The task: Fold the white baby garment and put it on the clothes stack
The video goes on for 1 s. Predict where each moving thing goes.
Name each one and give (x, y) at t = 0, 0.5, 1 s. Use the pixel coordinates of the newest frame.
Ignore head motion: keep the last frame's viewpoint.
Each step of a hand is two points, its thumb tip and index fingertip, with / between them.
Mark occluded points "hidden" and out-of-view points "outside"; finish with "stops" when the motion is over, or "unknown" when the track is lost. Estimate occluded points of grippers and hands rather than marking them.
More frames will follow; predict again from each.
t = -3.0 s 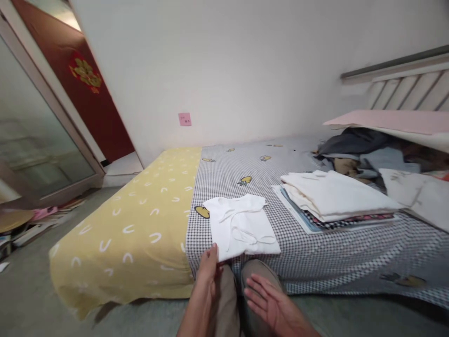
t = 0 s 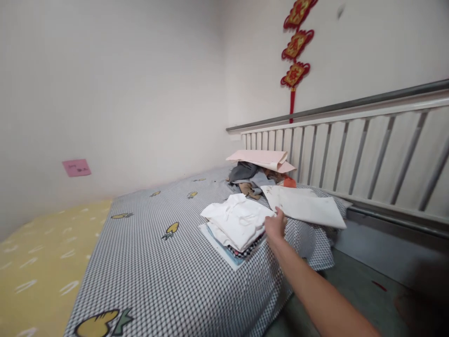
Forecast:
white baby garment: (242, 215) (192, 256) (192, 256)
right hand: (263, 213)/(267, 205) (230, 238)/(229, 227) (187, 294)/(190, 273)

